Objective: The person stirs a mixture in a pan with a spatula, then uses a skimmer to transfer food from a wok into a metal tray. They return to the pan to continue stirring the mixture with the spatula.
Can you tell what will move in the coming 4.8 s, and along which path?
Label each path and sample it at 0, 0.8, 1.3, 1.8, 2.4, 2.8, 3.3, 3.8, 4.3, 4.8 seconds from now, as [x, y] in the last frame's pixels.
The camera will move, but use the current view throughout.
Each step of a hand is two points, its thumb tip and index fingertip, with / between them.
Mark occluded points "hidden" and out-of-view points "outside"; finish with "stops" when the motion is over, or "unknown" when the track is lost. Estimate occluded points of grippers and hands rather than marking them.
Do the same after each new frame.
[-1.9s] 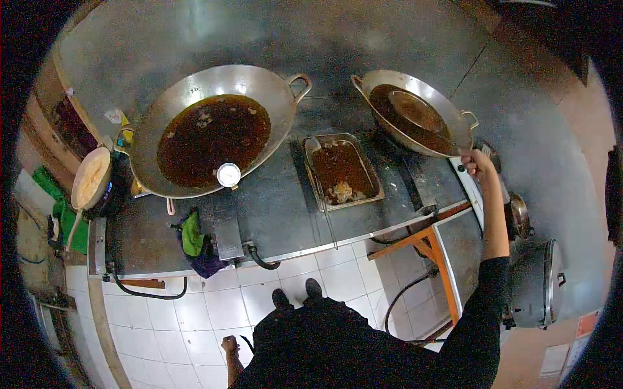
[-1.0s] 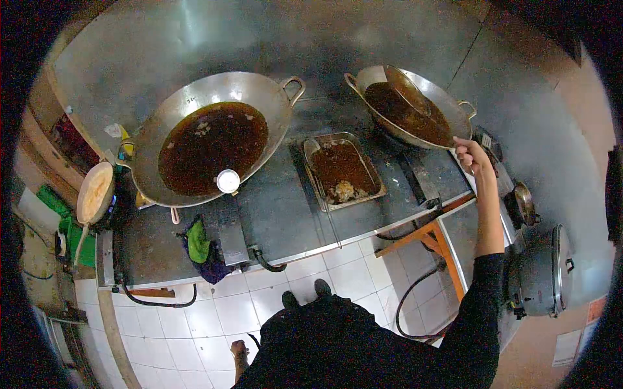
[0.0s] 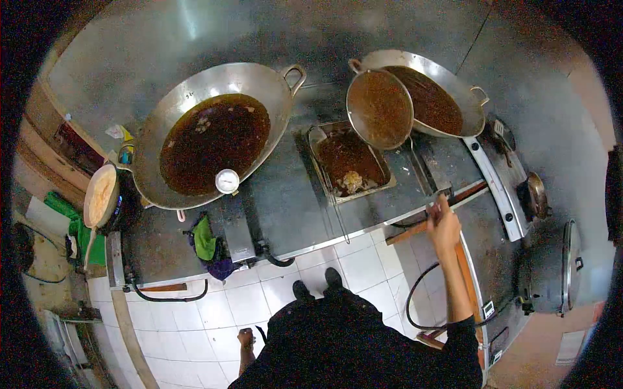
large round mesh skimmer: [380, 110] [379, 139] [377, 154] [375, 137] [350, 135] [328, 155] [328, 155] [328, 155] hidden hidden
small wire-handled skimmer: [316, 141] [316, 141] [337, 142] [343, 154] [338, 159] [338, 159] [338, 159] hidden hidden hidden
pale pink spatula: [181, 215] [181, 215] [181, 215] [181, 215] [181, 215] [181, 215] [165, 196] [122, 196] [86, 216] [85, 211]
left hand: [250, 329]/[250, 329] [354, 233]/[358, 237] [346, 218]/[347, 230] [380, 229]/[373, 232] [383, 253]/[378, 260] [321, 285]/[323, 289] [190, 343]/[201, 342] [123, 308]/[130, 306] [79, 258]/[87, 260] [81, 256]/[85, 260]
right hand: [432, 213]/[439, 201] [426, 250]/[429, 240] [424, 252]/[427, 239] [424, 244]/[428, 227] [393, 204]/[398, 208] [343, 212]/[348, 212] [168, 226]/[173, 211] [123, 223]/[127, 212] [73, 215]/[77, 210] [76, 220]/[81, 216]

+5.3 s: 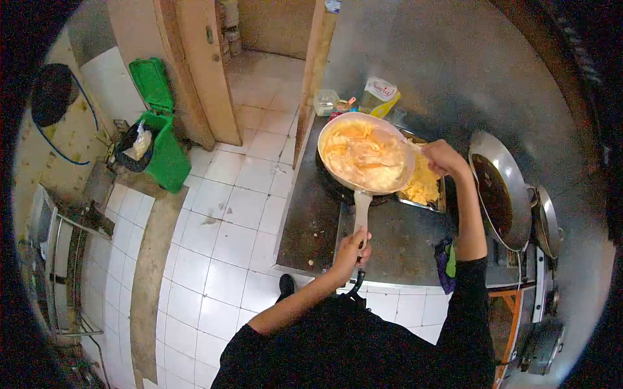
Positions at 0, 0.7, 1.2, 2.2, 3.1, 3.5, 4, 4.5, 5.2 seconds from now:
pale pink spatula: [409, 145] [360, 169] [378, 140] [386, 161] [408, 178] [401, 155] [372, 129] [414, 170] [396, 150]
right hand: [424, 151]/[422, 157] [389, 184]/[380, 181] [391, 156]/[390, 163] [401, 161]/[414, 162] [427, 173]/[440, 172] [421, 153]/[430, 154] [397, 129]/[402, 125] [428, 158]/[434, 149] [415, 168]/[408, 151]

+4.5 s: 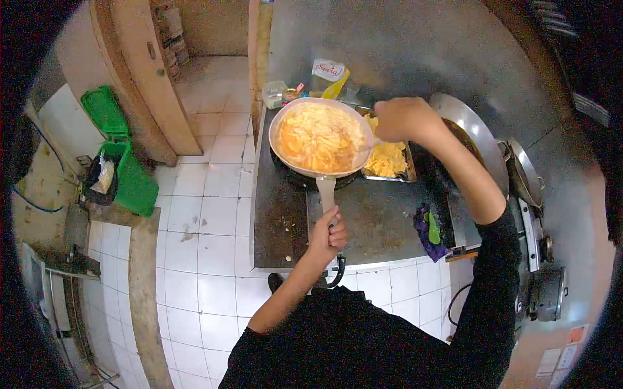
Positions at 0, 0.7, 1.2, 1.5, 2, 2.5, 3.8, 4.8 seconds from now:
pale pink spatula: [370, 145] [351, 126] [334, 113] [368, 105] [339, 155] [317, 124] [317, 131] [339, 140]
pale pink frying pan: [321, 138] [320, 133] [335, 134] [337, 136] [326, 136] [325, 138] [336, 139] [329, 136]
right hand: [381, 130]/[387, 119] [373, 143]/[362, 126] [359, 103]/[340, 108] [404, 106]/[391, 100] [359, 148]/[362, 143] [336, 117]/[342, 120] [331, 152]/[335, 155] [354, 138]/[364, 139]

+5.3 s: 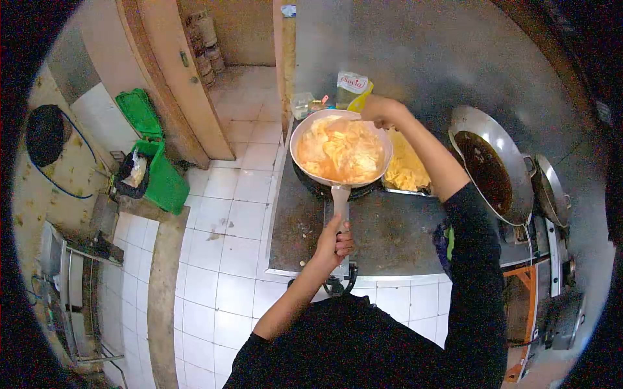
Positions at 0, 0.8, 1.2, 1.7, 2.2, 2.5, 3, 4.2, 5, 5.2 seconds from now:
pale pink spatula: [350, 118] [360, 143] [353, 117] [354, 166] [350, 136] [348, 122] [348, 170] [370, 170] [341, 139] [359, 120]
pale pink frying pan: [341, 148] [345, 148] [346, 149] [347, 148] [342, 149] [337, 152] [331, 155] [329, 162] [331, 161] [331, 156]
right hand: [369, 118]/[371, 120] [386, 139]/[387, 138] [376, 117]/[382, 119] [380, 161]/[392, 160] [333, 142]/[342, 142] [354, 116]/[358, 115] [390, 164]/[379, 165] [376, 135]/[382, 140] [351, 135]/[355, 133] [371, 114]/[376, 109]

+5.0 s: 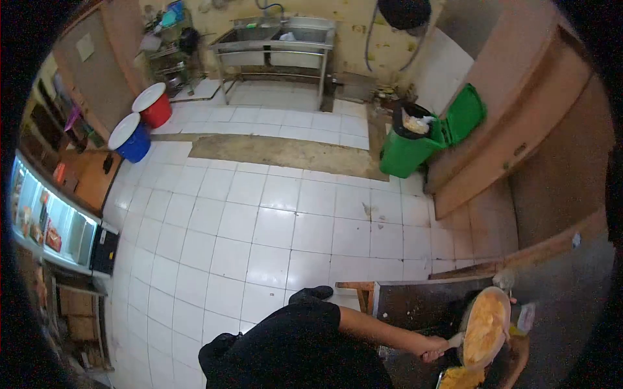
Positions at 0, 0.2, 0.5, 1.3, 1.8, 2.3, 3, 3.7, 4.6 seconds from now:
pale pink spatula: [504, 331] [519, 339] [492, 361] [499, 345] [515, 337] [486, 346] [519, 348] [495, 327] [486, 362]
pale pink frying pan: [486, 328] [489, 326] [498, 329] [500, 328] [498, 330] [497, 329] [499, 334] stops
right hand: [508, 338]/[507, 339] [524, 346]/[526, 348] [505, 367]/[509, 367] [494, 364]/[503, 349] [516, 366]/[521, 351] [490, 357]/[491, 364] [523, 366]/[519, 362] [490, 341]/[486, 345] [490, 376]/[487, 379]

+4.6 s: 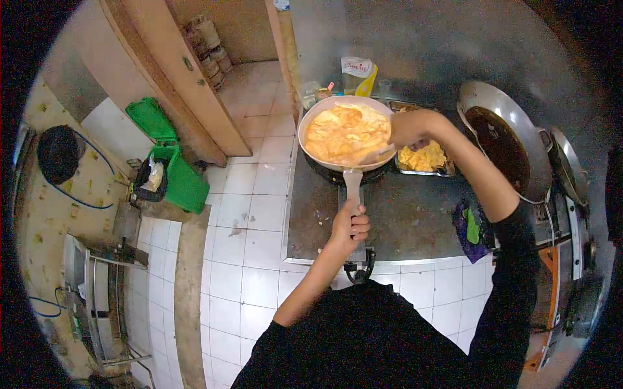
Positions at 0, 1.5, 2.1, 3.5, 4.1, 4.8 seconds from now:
pale pink spatula: [380, 153] [374, 101] [326, 112] [346, 116] [379, 146] [356, 107]
right hand: [401, 145]/[407, 145] [383, 102]/[382, 104] [331, 89]/[328, 100] [363, 116]/[370, 117] [406, 133]/[411, 137] [378, 104]/[384, 104]

